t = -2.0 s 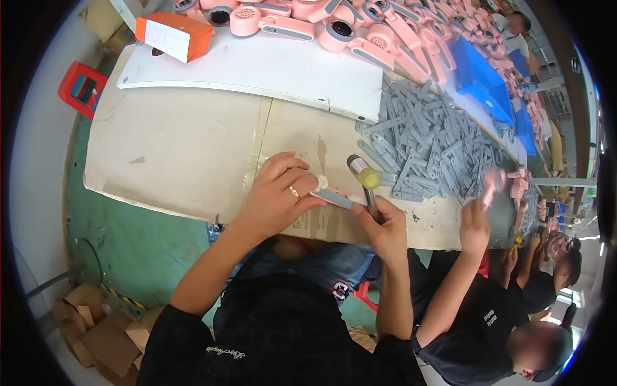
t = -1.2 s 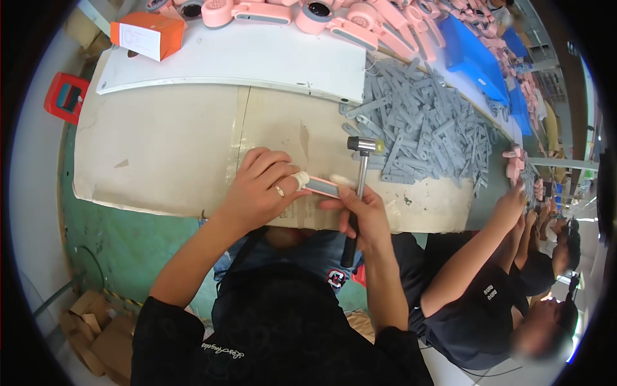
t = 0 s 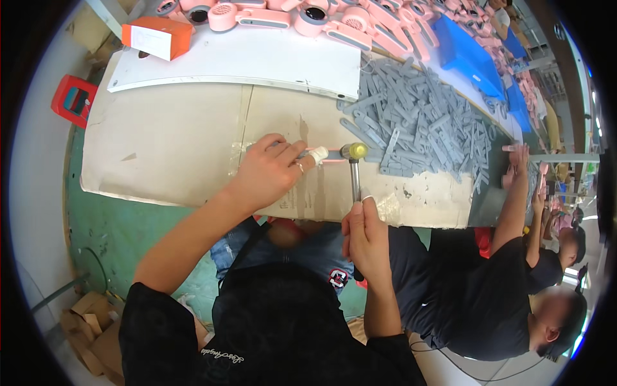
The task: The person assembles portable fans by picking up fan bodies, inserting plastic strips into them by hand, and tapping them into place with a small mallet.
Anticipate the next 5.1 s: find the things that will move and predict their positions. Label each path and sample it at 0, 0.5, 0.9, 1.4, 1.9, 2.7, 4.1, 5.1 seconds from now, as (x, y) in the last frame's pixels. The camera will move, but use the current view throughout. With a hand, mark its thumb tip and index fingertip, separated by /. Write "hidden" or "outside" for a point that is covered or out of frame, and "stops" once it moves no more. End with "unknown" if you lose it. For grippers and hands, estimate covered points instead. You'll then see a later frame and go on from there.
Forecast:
small mallet with yellow tip: (356, 185) (376, 189) (362, 189) (411, 198) (365, 190) (354, 192) (362, 189) (345, 190)
gray plastic strip: (330, 154) (330, 154) (330, 157) (318, 156) (306, 156) (302, 158) (297, 155) (300, 159)
left hand: (299, 167)/(318, 152) (301, 164)/(318, 151) (299, 167)/(316, 154) (299, 175)/(312, 169) (284, 179)/(291, 163) (296, 170)/(275, 128) (291, 166)/(255, 122) (307, 170)/(274, 114)
right hand: (356, 205)/(352, 220) (373, 216)/(362, 229) (361, 213)/(354, 212) (386, 240)/(401, 210) (358, 229)/(357, 206) (341, 235)/(348, 204) (358, 225)/(350, 209) (341, 228)/(347, 202)

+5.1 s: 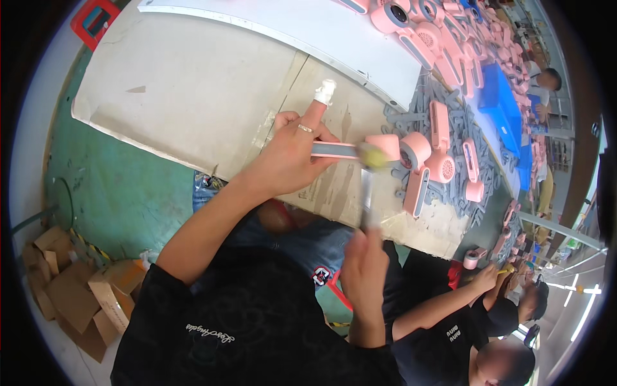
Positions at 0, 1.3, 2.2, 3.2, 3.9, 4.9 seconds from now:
small mallet with yellow tip: (368, 196) (385, 184) (377, 200) (403, 168) (372, 162) (426, 226)
pink portable fan body: (352, 151) outside hidden hidden hidden hidden
pink portable fan body: (416, 172) (416, 172) (416, 172) (336, 176) (332, 165) (317, 149)
left hand: (334, 162)/(328, 94) outside outside (319, 121)/(309, 136) (309, 176)/(324, 144) (384, 188)/(391, 183)
right hand: (355, 234)/(366, 208) (364, 201)/(366, 210) (356, 211)/(361, 220) (364, 192)/(375, 178) (346, 191)/(356, 182) (398, 214)/(400, 237)

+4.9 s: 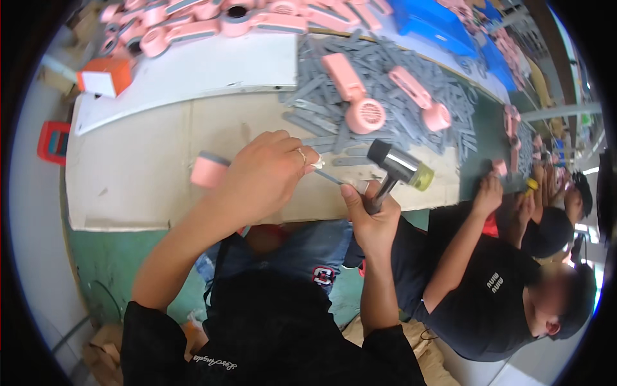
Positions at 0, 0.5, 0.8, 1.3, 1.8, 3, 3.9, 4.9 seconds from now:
small mallet with yellow tip: (388, 184) (337, 170) (315, 172) (293, 147) (315, 148) (320, 194) (318, 202) (296, 190)
pink portable fan body: (217, 174) (239, 182) (232, 181) (246, 182) (247, 175) (242, 174) (241, 173) (253, 159)
gray plastic strip: (328, 177) (273, 182) (266, 181) (267, 181) hidden (268, 177) (262, 177) (242, 164)
left hand: (304, 172)/(310, 164) (250, 197)/(239, 164) (250, 190)/(234, 165) (248, 187)/(234, 185) (248, 189)/(254, 185) (240, 183)/(248, 178) (243, 181)/(250, 176) (241, 177)/(212, 142)
right hand: (347, 187)/(364, 210) (299, 186)/(305, 194) (290, 184)/(298, 186) (289, 179)/(304, 182) (287, 174)/(283, 175) (325, 231)/(326, 247) (325, 236)/(326, 240) (303, 244)/(303, 209)

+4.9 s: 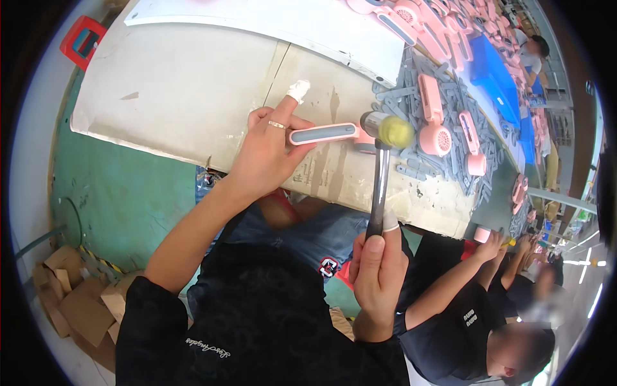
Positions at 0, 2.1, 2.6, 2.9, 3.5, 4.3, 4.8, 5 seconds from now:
small mallet with yellow tip: (381, 181) (376, 176) (414, 170) (383, 133) (426, 177) (424, 182) (445, 167) (408, 149)
pink portable fan body: (432, 116) (432, 124) (366, 109) (317, 140) (352, 156) (352, 156) (332, 147) (325, 142)
gray plastic strip: hidden hidden hidden hidden hidden (374, 177) (375, 165) (350, 154)
left hand: (312, 146)/(304, 98) (407, 107)/(434, 105) (382, 118)/(333, 57) (311, 134)/(283, 97) (382, 132)/(360, 114) (373, 186)/(382, 177) (325, 157)/(330, 137) (331, 155)/(338, 129)
right hand: (372, 232)/(376, 200) (357, 193)/(365, 204) (369, 181)/(390, 161) (352, 162)/(355, 159) (392, 187)/(394, 177) (391, 193)/(381, 201) (399, 177)/(400, 185) (376, 166)/(378, 178)

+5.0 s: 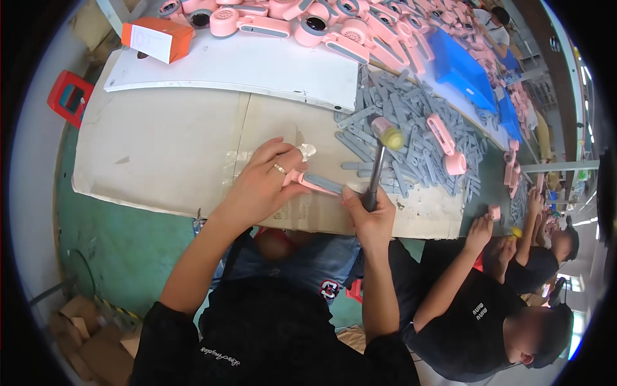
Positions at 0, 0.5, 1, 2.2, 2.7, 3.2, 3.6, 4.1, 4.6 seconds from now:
small mallet with yellow tip: (378, 167) (345, 157) (360, 168) (376, 226) (369, 221) (364, 214) (374, 210) (373, 219) (324, 217)
pink portable fan body: (297, 178) (307, 182) (313, 184) (313, 178) (315, 179) (315, 165) stops
gray plastic strip: (324, 183) (325, 185) (328, 187) (338, 185) (335, 190) (301, 168) (305, 166) (305, 168) (291, 170)
left hand: (304, 188)/(305, 164) (302, 188)/(302, 183) (305, 187)/(310, 181) (306, 183)/(319, 181) (307, 188)/(317, 183) (277, 186)/(284, 167) (276, 184)/(282, 174) (275, 185)/(282, 168) (282, 184)/(263, 141)
right hand: (349, 190)/(354, 200) (343, 187)/(361, 196) (341, 182)/(331, 186) (359, 260)/(369, 235) (362, 255)/(360, 234) (362, 254)/(355, 241) (352, 255)/(358, 228) (344, 264)/(354, 232) (320, 259)/(329, 224)

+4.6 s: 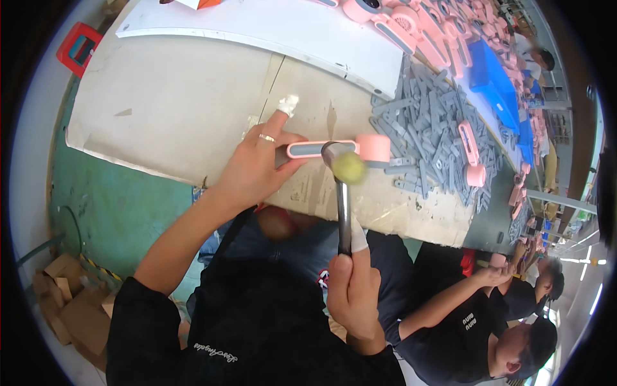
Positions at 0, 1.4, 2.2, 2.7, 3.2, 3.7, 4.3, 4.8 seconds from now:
small mallet with yellow tip: (344, 207) (373, 179) (385, 202) (354, 157) (450, 216) (456, 226) (439, 201) (392, 174)
pink portable fan body: (471, 153) (471, 153) (505, 132) (319, 168) (337, 176) (337, 176) (337, 176) (319, 171)
gray plastic strip: hidden hidden hidden hidden hidden (438, 159) (377, 192) (340, 180)
left hand: (301, 164)/(289, 113) outside (486, 141)/(506, 116) (312, 149)/(282, 102) (400, 179)/(407, 171) (425, 171)/(433, 160) (333, 192)/(331, 170) (330, 187)/(334, 155)
right hand: (333, 252)/(348, 215) (363, 202)/(360, 208) (365, 205)/(364, 210) (336, 190)/(342, 184) (421, 212)/(414, 213) (432, 216)/(423, 214) (393, 211)/(383, 217) (364, 194)/(367, 201)

